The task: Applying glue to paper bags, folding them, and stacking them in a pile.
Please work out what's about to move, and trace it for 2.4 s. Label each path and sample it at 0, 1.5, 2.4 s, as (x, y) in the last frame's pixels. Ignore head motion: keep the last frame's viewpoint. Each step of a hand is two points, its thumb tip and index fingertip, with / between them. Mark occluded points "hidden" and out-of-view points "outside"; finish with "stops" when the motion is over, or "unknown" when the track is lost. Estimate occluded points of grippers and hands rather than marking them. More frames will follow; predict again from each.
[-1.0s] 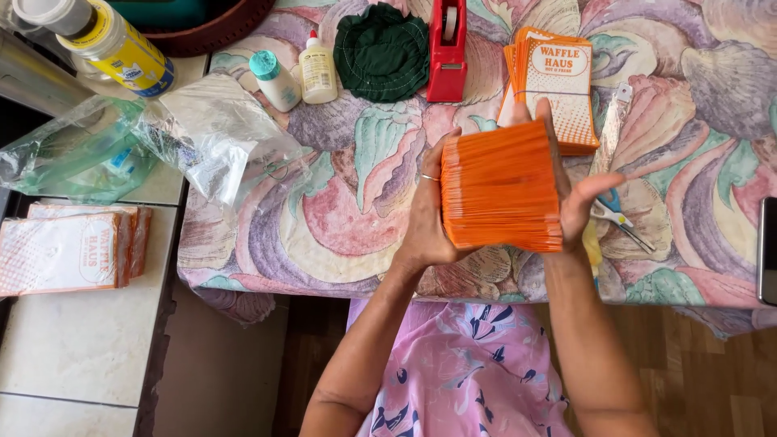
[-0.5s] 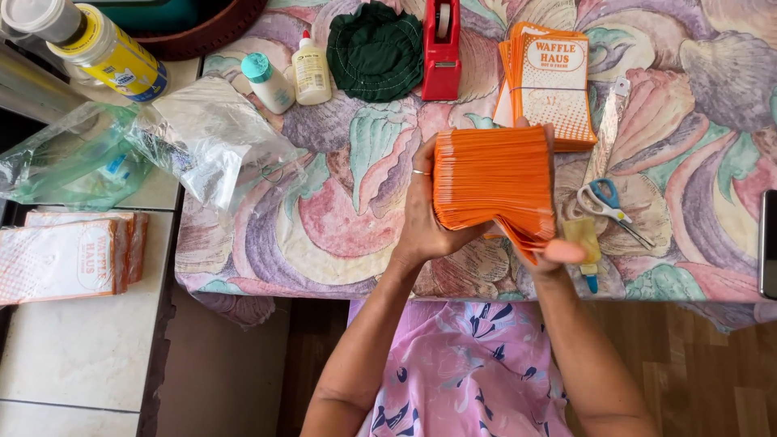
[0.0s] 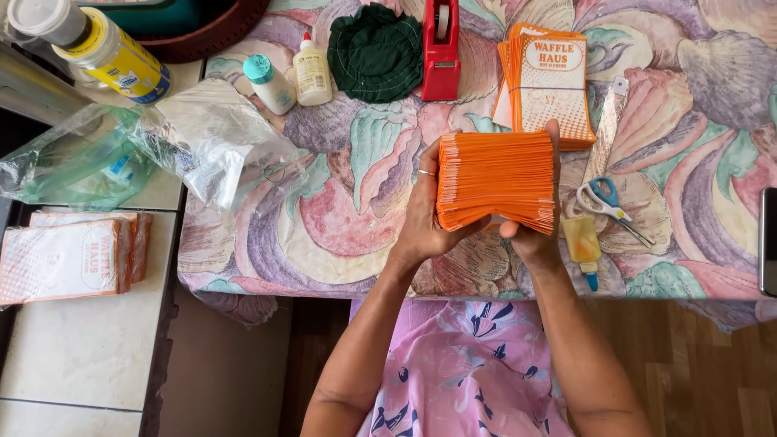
left hand: (488, 220)/(450, 131) (492, 229)/(435, 135) (510, 224)/(447, 127)
right hand: (513, 256)/(552, 134) (458, 297)/(476, 163) (593, 279)/(571, 127)

